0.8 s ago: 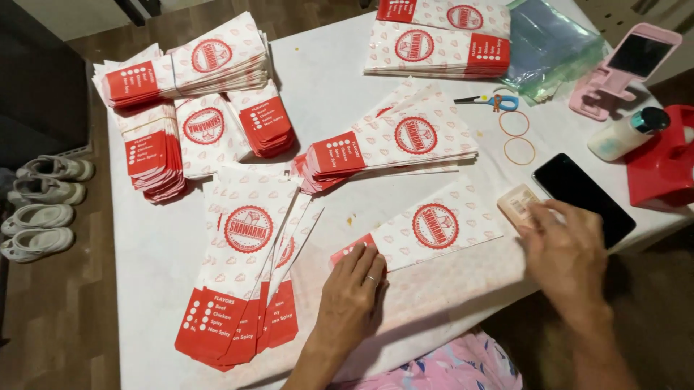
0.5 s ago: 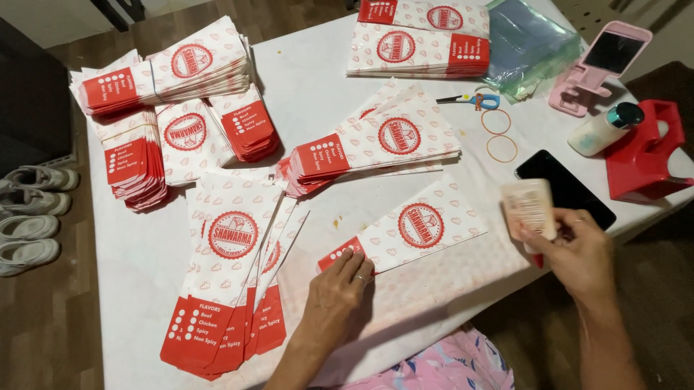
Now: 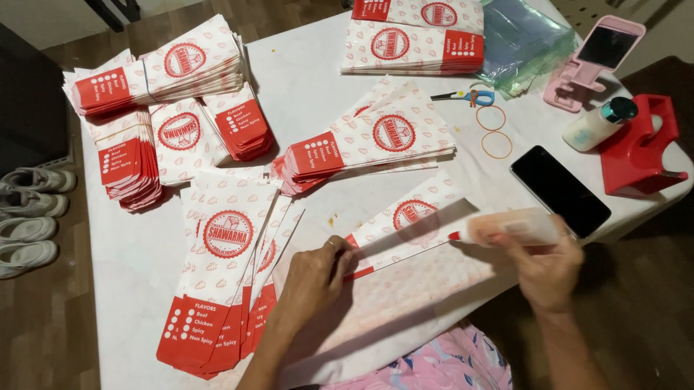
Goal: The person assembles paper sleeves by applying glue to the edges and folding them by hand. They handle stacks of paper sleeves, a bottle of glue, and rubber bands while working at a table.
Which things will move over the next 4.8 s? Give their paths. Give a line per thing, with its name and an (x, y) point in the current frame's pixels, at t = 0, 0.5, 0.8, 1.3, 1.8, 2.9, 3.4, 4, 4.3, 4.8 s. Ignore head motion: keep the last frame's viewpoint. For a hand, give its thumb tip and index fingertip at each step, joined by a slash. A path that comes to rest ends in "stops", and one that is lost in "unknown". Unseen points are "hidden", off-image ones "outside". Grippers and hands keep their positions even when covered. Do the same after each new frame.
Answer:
glue bottle with red tip: (510, 229) (547, 216) (523, 219) (389, 262) (501, 205) (511, 209) stops
red and white shawarma paper sleeve: (399, 227) (402, 226) (399, 228) (381, 223) (392, 227) (398, 225) (398, 225) (398, 231) stops
left hand: (351, 254)/(349, 256) (345, 250)/(341, 252) (343, 247)/(342, 249) (328, 242)/(331, 248) (347, 272)/(350, 265) (367, 272)/(366, 260) (385, 258)/(379, 264) (381, 248)/(367, 224) (351, 265)/(332, 241) (341, 283)/(320, 255)
right hand: (501, 238)/(522, 221) (538, 221)/(562, 209) (512, 226)/(533, 214) (381, 276)/(395, 260) (499, 209)/(508, 200) (452, 244)/(444, 232) (411, 248)/(420, 241) (422, 250)/(440, 181) (425, 249)/(442, 179) (417, 231)/(438, 174)

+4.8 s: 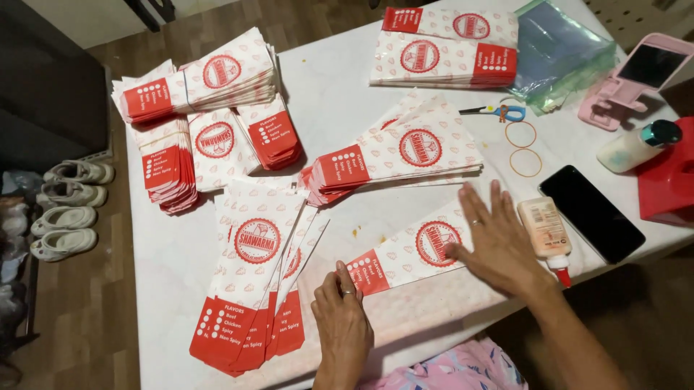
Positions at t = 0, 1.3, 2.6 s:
glue bottle with red tip: (545, 232) (545, 232) (503, 252)
red and white shawarma paper sleeve: (423, 249) (414, 205) (405, 149)
red and white shawarma paper sleeve: (249, 269) (249, 269) (425, 235)
left hand: (361, 294)/(341, 265) (245, 288)/(222, 269) (386, 251)/(380, 253)
right hand: (440, 247)/(464, 190) (431, 227)/(421, 213) (490, 260)/(517, 252)

